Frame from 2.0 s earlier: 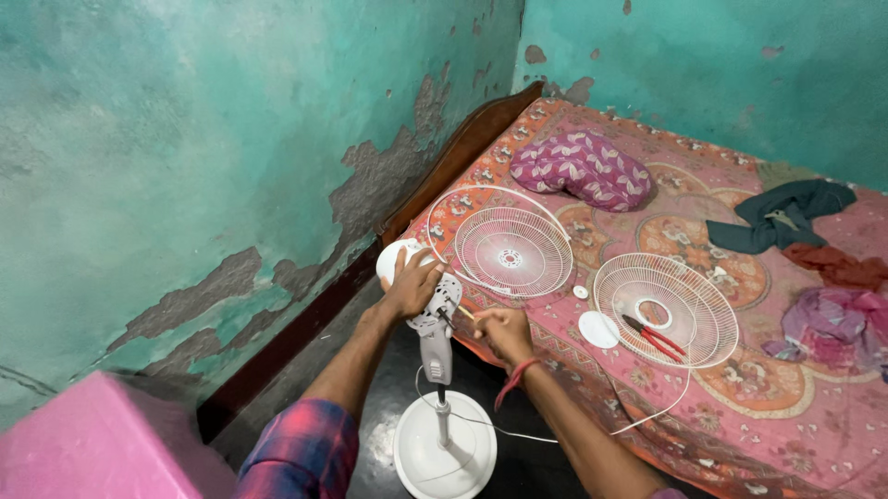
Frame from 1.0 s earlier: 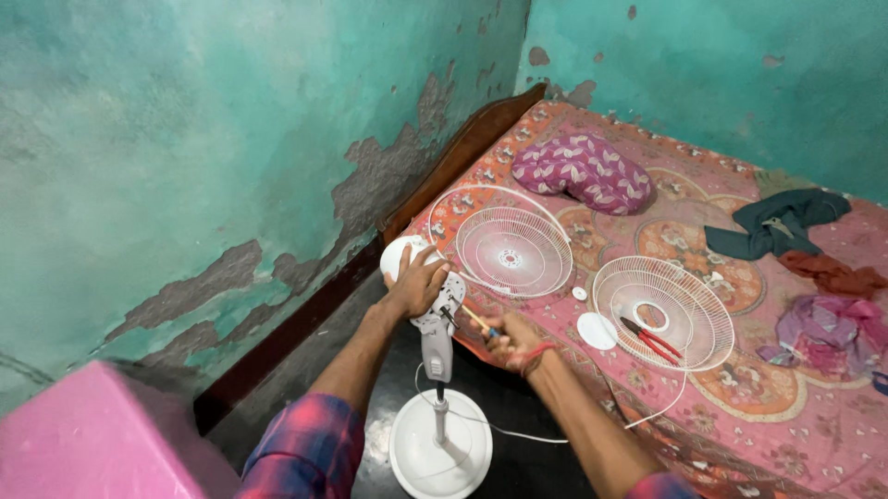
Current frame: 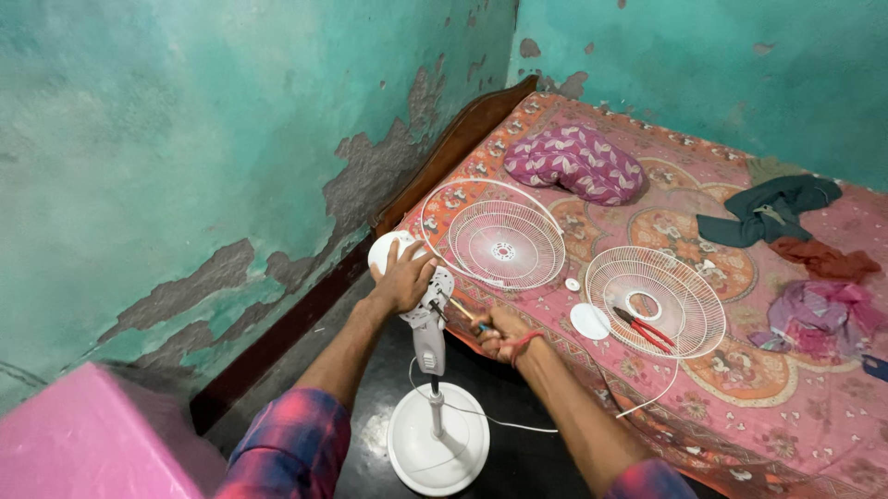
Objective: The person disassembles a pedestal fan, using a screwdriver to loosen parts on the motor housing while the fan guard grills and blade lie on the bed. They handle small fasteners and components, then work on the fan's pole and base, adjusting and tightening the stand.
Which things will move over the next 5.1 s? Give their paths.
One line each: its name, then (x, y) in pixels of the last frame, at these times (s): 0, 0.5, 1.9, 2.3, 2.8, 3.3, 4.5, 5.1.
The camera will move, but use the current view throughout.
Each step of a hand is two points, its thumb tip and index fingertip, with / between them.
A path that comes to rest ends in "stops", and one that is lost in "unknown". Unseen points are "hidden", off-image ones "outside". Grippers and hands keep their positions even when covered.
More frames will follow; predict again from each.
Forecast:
screwdriver with blue handle and yellowish shaft: (475, 320) (480, 327) (495, 325) (486, 322) (483, 319) (483, 323) (476, 319) (475, 318)
left hand: (434, 266)/(439, 261) (464, 325)/(471, 318) (470, 329)/(487, 314) (473, 325)/(483, 313) (474, 331)/(482, 311) (470, 331)/(485, 308) (428, 298)/(426, 247) (417, 302)/(427, 255)
right hand: (470, 315)/(465, 317) (481, 312)/(470, 312) (492, 327)/(497, 333) (496, 312)/(493, 343) (491, 318)/(497, 339) (491, 327)/(504, 339) (482, 331)/(491, 338) (481, 324)/(486, 342)

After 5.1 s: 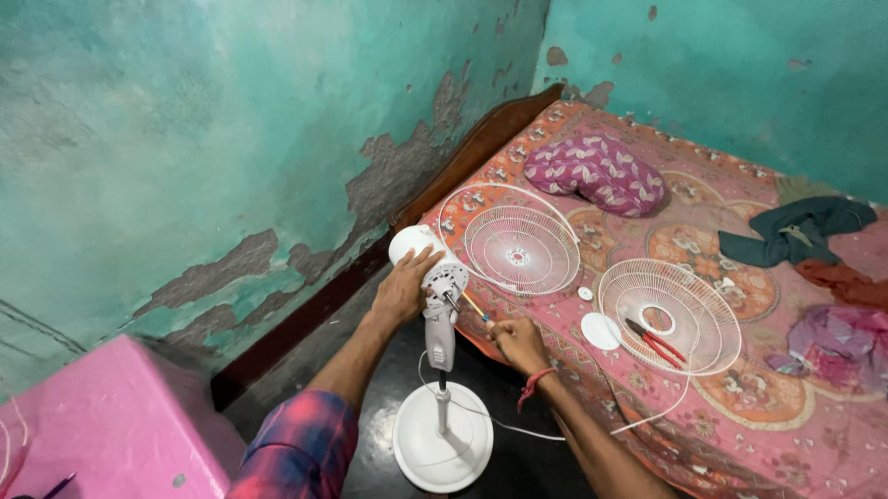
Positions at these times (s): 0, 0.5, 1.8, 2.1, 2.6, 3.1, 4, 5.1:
screwdriver with blue handle and yellowish shaft: (484, 317) (496, 325) (304, 479) (325, 467) (348, 481) (354, 490) (347, 476) (510, 327)
white pedestal fan: (440, 330) (443, 337) (433, 357) (433, 357) (433, 357) (433, 357) (433, 357) (444, 340)
left hand: (428, 298)/(441, 253) (427, 313)/(449, 262) outside outside outside outside outside (424, 302)/(442, 265)
right hand: (490, 324)/(493, 342) (503, 334)/(508, 344) outside (322, 491)/(325, 491) outside outside outside/(321, 493) (487, 333)/(487, 329)

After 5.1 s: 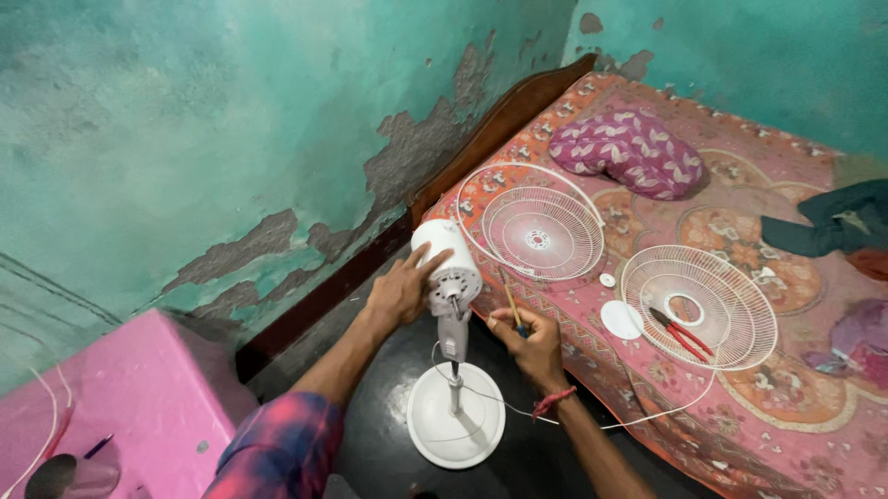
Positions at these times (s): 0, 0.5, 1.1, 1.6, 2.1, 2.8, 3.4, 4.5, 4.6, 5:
screwdriver with blue handle and yellowish shaft: (516, 316) (489, 260) (459, 232) (460, 237) (453, 254) (476, 257) (506, 234) (487, 232) stops
white pedestal fan: (452, 326) (450, 295) (422, 279) (435, 291) (451, 305) (467, 312) stops
left hand: (431, 288)/(450, 251) (431, 247)/(446, 207) (392, 251)/(396, 195) (407, 263)/(409, 206) (426, 273)/(406, 224) (458, 271)/(464, 280) (461, 275)/(467, 281) (451, 266)/(460, 273) stops
right hand: (492, 321)/(493, 317) (470, 257)/(469, 258) (441, 238)/(441, 240) (442, 245)/(440, 240) (447, 264)/(443, 257) (468, 270)/(463, 264) (483, 237)/(484, 227) (477, 243)/(471, 229) stops

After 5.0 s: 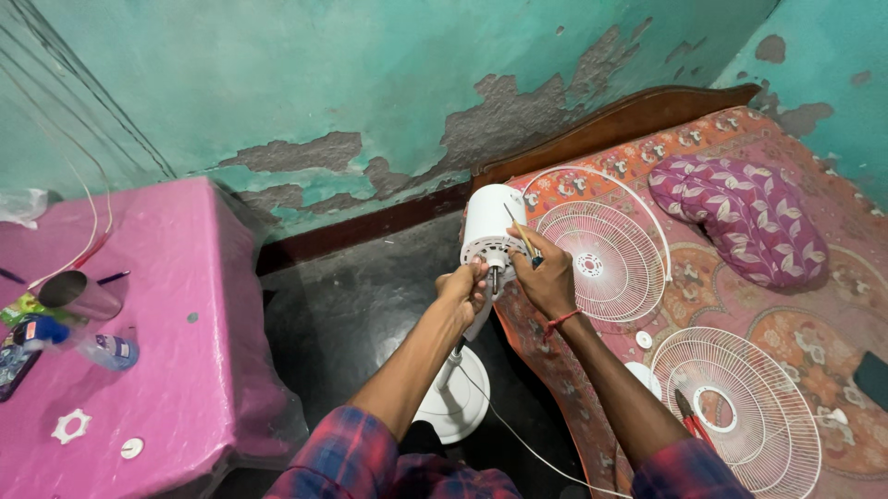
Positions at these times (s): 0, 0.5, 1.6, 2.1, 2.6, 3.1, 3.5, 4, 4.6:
screwdriver with blue handle and yellowish shaft: (529, 245) (548, 264) (493, 300) (492, 295) (491, 291) (502, 284) stops
left hand: (479, 258)/(485, 266) (480, 255)/(484, 259) (481, 255)/(484, 262) (484, 254)/(482, 264) (485, 257)/(486, 266) (495, 266)/(501, 273) (497, 265)/(501, 276) (493, 256)/(498, 260) (496, 255)/(503, 255)
right hand: (512, 252)/(512, 229) (540, 265)/(533, 249) (492, 290)/(476, 294) (489, 292)/(478, 295) (490, 294)/(477, 297) (501, 294)/(488, 298) (502, 290)/(490, 296) (505, 292)/(491, 294) (494, 290)/(498, 293)

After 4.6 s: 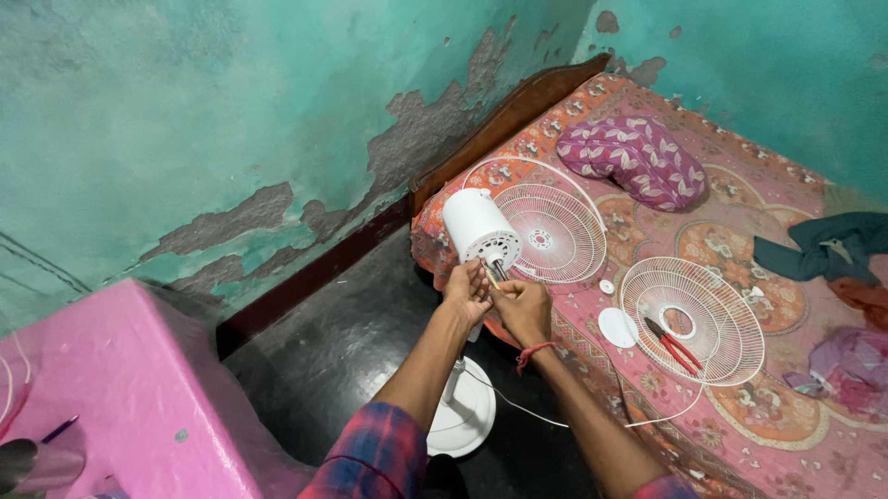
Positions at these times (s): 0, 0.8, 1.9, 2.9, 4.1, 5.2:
screwdriver with blue handle and yellowish shaft: (494, 283) (498, 288) (508, 299) (495, 290) stops
left hand: (479, 256)/(484, 254) (494, 276)/(494, 286) (504, 274)/(502, 291) (495, 287)/(508, 287) (498, 283)/(491, 296) (500, 280)/(506, 285)
right hand: (493, 288)/(495, 289) (496, 290)/(510, 279) (501, 304)/(507, 326) (492, 291)/(492, 320) (495, 313)/(506, 328) (495, 289)/(496, 319)

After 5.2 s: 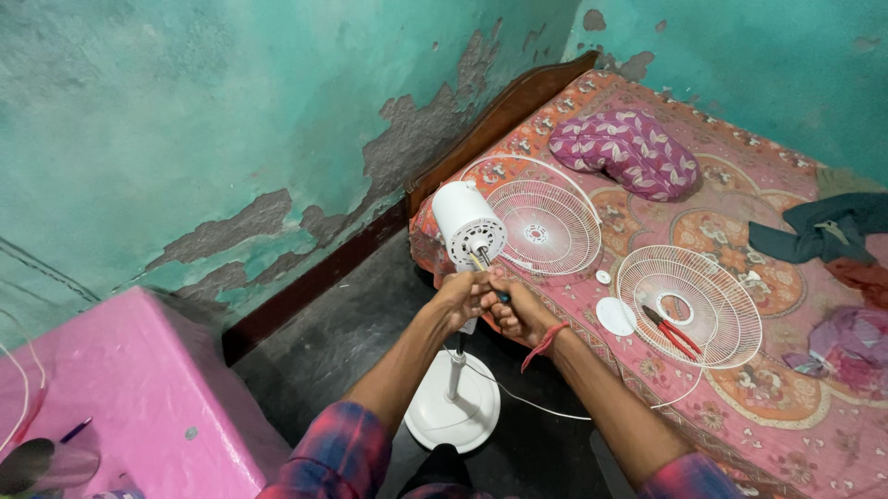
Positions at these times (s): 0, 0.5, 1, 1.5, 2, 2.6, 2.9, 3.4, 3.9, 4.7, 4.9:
screwdriver with blue handle and yellowish shaft: (493, 284) (487, 284) (488, 271) (497, 280) (490, 284) (488, 285) (486, 279) (487, 277) (487, 271) (485, 293) (493, 310)
white pedestal fan: (468, 301) (468, 301) (468, 295) (470, 295) (468, 293) (471, 294) (469, 294) (469, 294) (468, 294) (465, 306) (463, 322)
left hand: (492, 269)/(499, 274) (493, 265)/(483, 283) (456, 262)/(471, 209) (466, 266)/(477, 217) (469, 264)/(474, 256) (468, 265)/(473, 259) (468, 271)/(476, 258) (472, 267)/(480, 256) (473, 268)/(479, 256) (452, 271)/(478, 225) (456, 299)/(479, 247)
right hand: (489, 279)/(492, 309) (489, 296)/(508, 311) (488, 283)/(500, 284) (492, 271)/(488, 276) (487, 297)/(496, 284) (487, 277)/(480, 295) (484, 287)/(492, 288) (485, 283)/(500, 293) (486, 280)/(498, 287) (488, 299)/(478, 310) (495, 311)/(492, 325)

